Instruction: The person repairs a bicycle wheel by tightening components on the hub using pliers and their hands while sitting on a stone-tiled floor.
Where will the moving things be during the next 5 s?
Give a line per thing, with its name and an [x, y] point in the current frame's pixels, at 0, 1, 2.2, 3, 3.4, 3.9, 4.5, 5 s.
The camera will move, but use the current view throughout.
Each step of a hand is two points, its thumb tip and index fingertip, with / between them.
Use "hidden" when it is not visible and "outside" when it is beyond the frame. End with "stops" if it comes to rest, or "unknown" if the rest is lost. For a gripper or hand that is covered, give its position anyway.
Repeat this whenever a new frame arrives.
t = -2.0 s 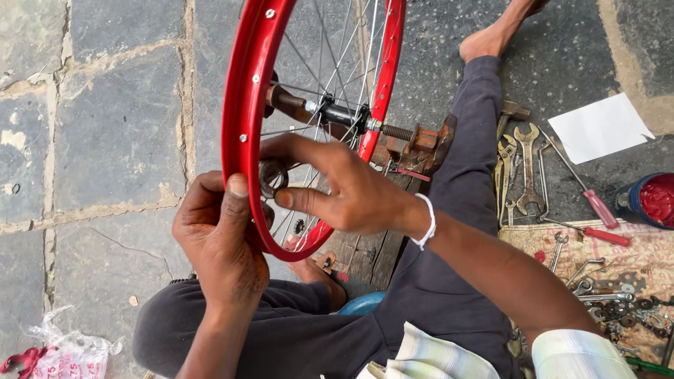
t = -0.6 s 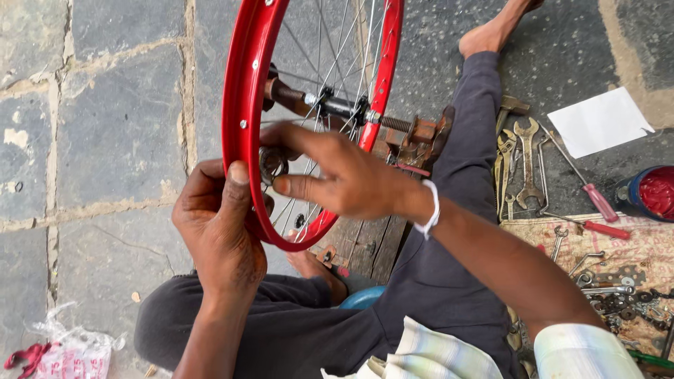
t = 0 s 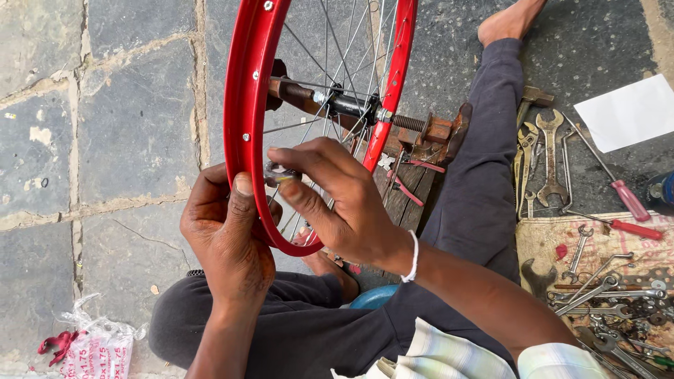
red bicycle wheel: [339, 103] [343, 99] [345, 106] [335, 99] [334, 102] [329, 105] [326, 104] [320, 110]
round metal spoke wrench: [280, 174] [284, 147] [275, 164] [297, 143] [283, 158] [280, 163] [280, 155] [275, 168]
left hand: [238, 183]/[246, 174] [221, 181]/[241, 191] [233, 181]/[237, 166] [241, 177]/[247, 168] [248, 174]/[257, 165] [248, 174]/[264, 165] [248, 175]/[264, 161] [245, 174]/[254, 158]
right hand: [288, 188]/[280, 151] [282, 171]/[290, 139] [272, 171]/[283, 142] [314, 141]/[313, 122] [292, 178]/[282, 138] [285, 188]/[284, 159] [282, 194]/[277, 167] [277, 163]/[275, 148]

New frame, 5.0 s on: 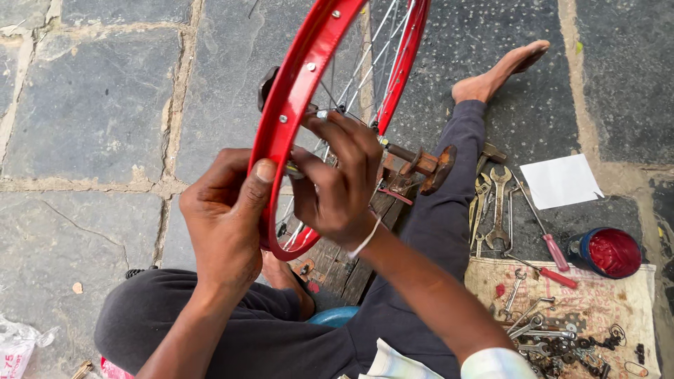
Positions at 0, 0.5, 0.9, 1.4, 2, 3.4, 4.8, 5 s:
red bicycle wheel: [345, 126] [348, 128] [353, 133] [355, 130] [351, 126] [360, 129] stops
round metal spoke wrench: [294, 168] [296, 169] [297, 172] [299, 172] [307, 158] [283, 169] [289, 183] [293, 180]
left hand: [269, 169]/[274, 156] [270, 169]/[275, 156] [270, 173]/[281, 170] [271, 175]/[285, 168] [259, 172]/[262, 161] [250, 175]/[252, 163] [260, 178]/[266, 170] [260, 183]/[269, 166]
right hand: [294, 165]/[301, 150] [290, 164]/[296, 150] [296, 193]/[299, 146] [293, 193]/[306, 167] [308, 167]/[315, 141] [280, 190]/[289, 152] [281, 205]/[297, 182] [300, 207]/[313, 170]

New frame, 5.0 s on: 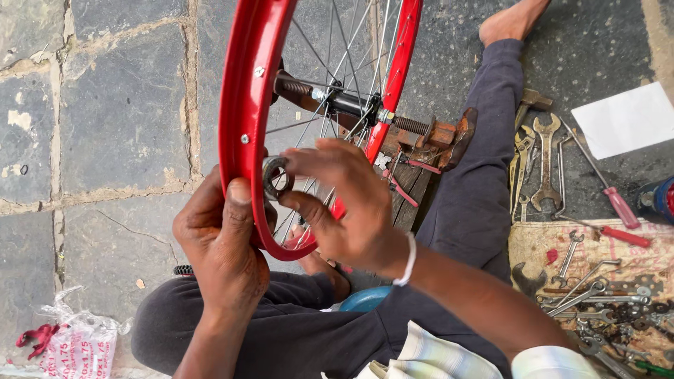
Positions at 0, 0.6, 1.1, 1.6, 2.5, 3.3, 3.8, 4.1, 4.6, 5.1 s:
red bicycle wheel: [340, 102] [343, 105] [342, 107] [342, 101] [348, 104] [344, 110] [347, 123] [341, 112] [344, 114] [348, 104]
round metal spoke wrench: [276, 177] [278, 176] [277, 176] [272, 174] [281, 177] [264, 167] [273, 183] [270, 172] [269, 186] [262, 162]
left hand: [238, 186]/[253, 164] [241, 188]/[263, 167] [244, 173]/[255, 170] [233, 184]/[253, 180] [249, 178]/[262, 171] [224, 182]/[233, 183] [238, 191]/[252, 174] [237, 183]/[249, 175] [237, 184]/[251, 174] [222, 182]/[237, 188]
right hand: [290, 204]/[294, 163] [285, 209]/[295, 159] [282, 206]/[285, 181] [269, 176]/[282, 172] [277, 201]/[284, 178] [263, 208]/[249, 151] [273, 205]/[277, 179] [275, 189]/[265, 158] [264, 202]/[266, 162] [253, 200]/[225, 146]

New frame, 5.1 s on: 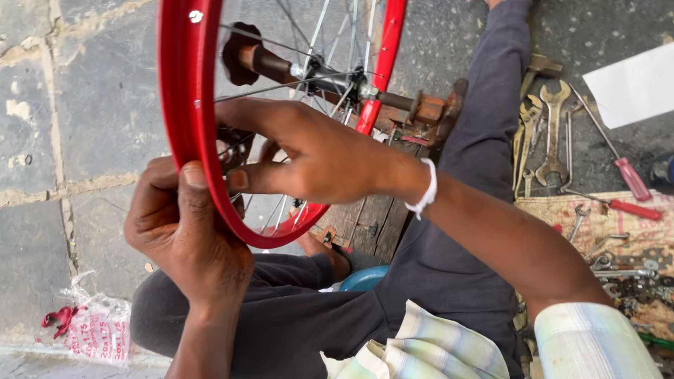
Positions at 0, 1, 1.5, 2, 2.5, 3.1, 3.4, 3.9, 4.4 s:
round metal spoke wrench: [233, 149] [240, 157] [241, 162] [239, 166] [290, 114] [251, 167] [259, 163] [250, 154] [249, 162]
left hand: [191, 173]/[211, 179] [203, 171]/[215, 160] [202, 179]/[216, 176] [208, 178]/[216, 170] [209, 166]/[218, 173] [214, 181]/[225, 163] [217, 181]/[241, 164] [214, 173]/[234, 158] [211, 174]/[226, 164]
right hand: [225, 192]/[190, 134] [242, 162]/[244, 149] [237, 195]/[208, 140] [238, 190]/[235, 165] [286, 145]/[297, 111] [245, 157]/[250, 144] [269, 188]/[266, 148] [248, 189]/[242, 163] [253, 153]/[254, 144]

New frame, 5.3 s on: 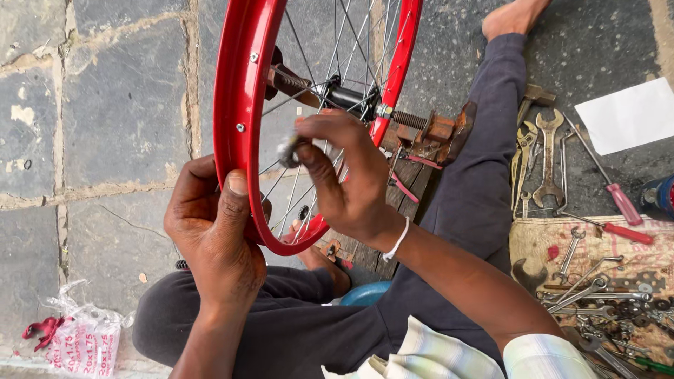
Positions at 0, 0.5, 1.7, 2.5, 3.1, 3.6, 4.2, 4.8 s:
round metal spoke wrench: [293, 149] [273, 143] [269, 156] [265, 167] [275, 169] [266, 180] [299, 154] [278, 166]
left hand: [237, 181]/[237, 166] [232, 174]/[232, 169] [240, 174]/[252, 159] [239, 177]/[236, 157] [241, 179]/[253, 167] [237, 177]/[232, 168] [240, 175]/[248, 171] [236, 176]/[254, 172]
right hand: [295, 158]/[301, 131] [271, 173]/[277, 134] [270, 178]/[284, 160] [258, 174]/[269, 144] [275, 182]/[276, 161] [277, 185]/[271, 168] [308, 149]/[306, 125] [273, 198]/[245, 157]

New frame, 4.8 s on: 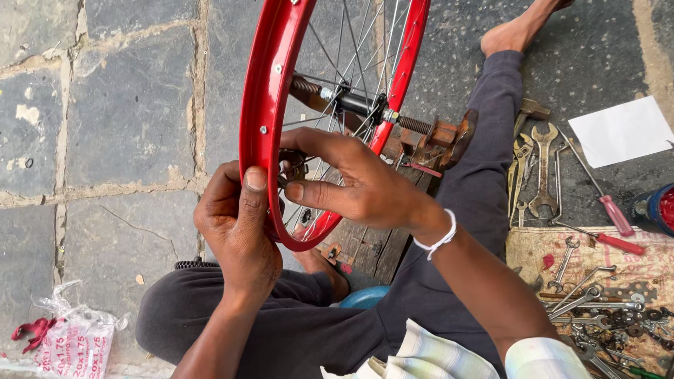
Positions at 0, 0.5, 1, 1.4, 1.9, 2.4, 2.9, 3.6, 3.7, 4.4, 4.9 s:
left hand: [252, 177]/[267, 173] [250, 182]/[262, 180] [253, 174]/[271, 166] [248, 175]/[261, 174] [250, 178]/[267, 171] [251, 172]/[270, 158] [253, 185]/[268, 160] [251, 178]/[270, 169] [250, 178]/[264, 173] [250, 181]/[262, 188] [247, 186]/[240, 158]
right hand: [287, 198]/[261, 158] [292, 199]/[263, 163] [294, 203]/[304, 161] [287, 179]/[289, 163] [294, 196]/[288, 146] [296, 191]/[308, 150] [295, 199]/[302, 167] [298, 193]/[304, 161] [299, 196]/[294, 151] [282, 205]/[277, 161] [289, 204]/[299, 173]

